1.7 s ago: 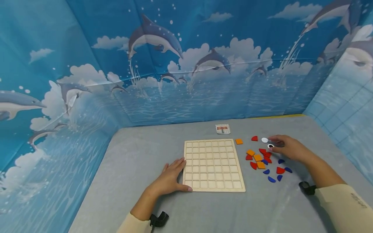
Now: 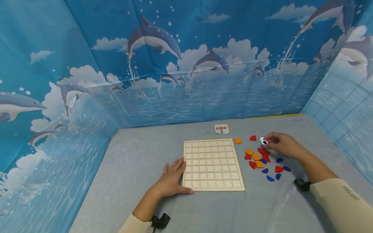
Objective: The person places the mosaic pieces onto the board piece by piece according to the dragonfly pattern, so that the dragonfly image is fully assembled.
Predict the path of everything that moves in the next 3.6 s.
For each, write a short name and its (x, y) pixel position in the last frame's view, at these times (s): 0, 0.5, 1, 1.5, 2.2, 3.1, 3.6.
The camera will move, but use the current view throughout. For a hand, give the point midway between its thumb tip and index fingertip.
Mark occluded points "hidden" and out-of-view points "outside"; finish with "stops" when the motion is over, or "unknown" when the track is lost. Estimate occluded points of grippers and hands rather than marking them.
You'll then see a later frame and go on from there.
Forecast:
round white eye piece with large pupil: (265, 142) (248, 142) (229, 143) (214, 145) (203, 147) stops
right hand: (269, 144) (252, 144) (235, 144) (219, 146) (208, 148) stops

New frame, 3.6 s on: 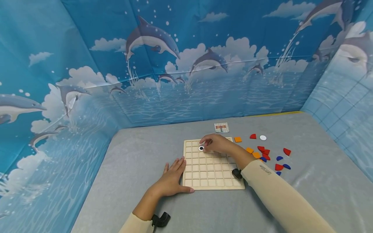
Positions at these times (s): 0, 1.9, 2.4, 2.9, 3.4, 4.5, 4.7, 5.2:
round white eye piece with small pupil: (263, 137) (263, 137) (262, 137) (263, 138) (263, 139) (263, 137) (259, 135) (247, 134)
right hand: (208, 146) (265, 128) (269, 133) (269, 138) (267, 140) (266, 138) (263, 136) (250, 134)

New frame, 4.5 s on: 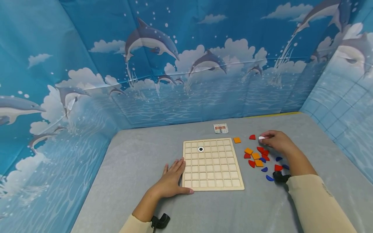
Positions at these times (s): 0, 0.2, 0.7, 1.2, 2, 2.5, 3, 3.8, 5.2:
round white eye piece with small pupil: (262, 138) (258, 136) (246, 134) (237, 136) (223, 141) (214, 144) (209, 147) stops
right hand: (265, 138) (262, 137) (250, 135) (241, 134) (228, 139) (220, 142) (215, 145) (214, 147) (241, 128)

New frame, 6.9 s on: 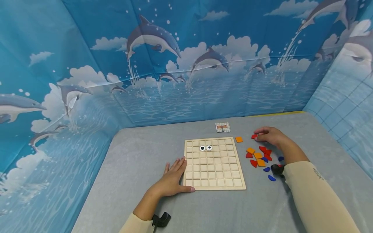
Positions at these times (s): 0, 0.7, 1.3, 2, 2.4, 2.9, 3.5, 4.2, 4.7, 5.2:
red quarter-circle piece: (255, 137) (254, 137) (250, 133) (232, 135) (219, 140) (208, 143) (204, 148) (202, 154) stops
right hand: (260, 136) (260, 137) (256, 133) (238, 135) (226, 140) (215, 143) (211, 147) (209, 152) stops

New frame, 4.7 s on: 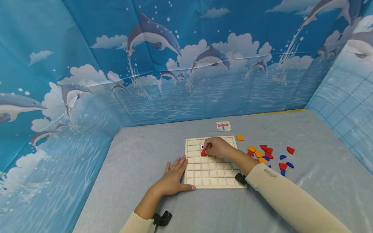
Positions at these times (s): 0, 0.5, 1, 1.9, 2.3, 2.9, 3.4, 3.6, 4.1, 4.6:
right hand: (211, 152) (210, 153) (210, 153) (221, 136) (235, 131) (246, 144) (253, 151) (254, 153) (255, 155) (255, 156)

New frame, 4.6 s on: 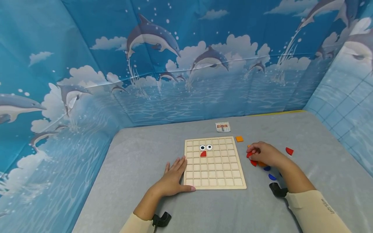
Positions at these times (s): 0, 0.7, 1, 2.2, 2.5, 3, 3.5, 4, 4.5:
red quarter-circle piece: (249, 155) (249, 153) (247, 150) (226, 153) (221, 153) (213, 152) (211, 153) stops
right hand: (253, 156) (253, 156) (250, 152) (233, 152) (228, 152) (221, 151) (219, 152) stops

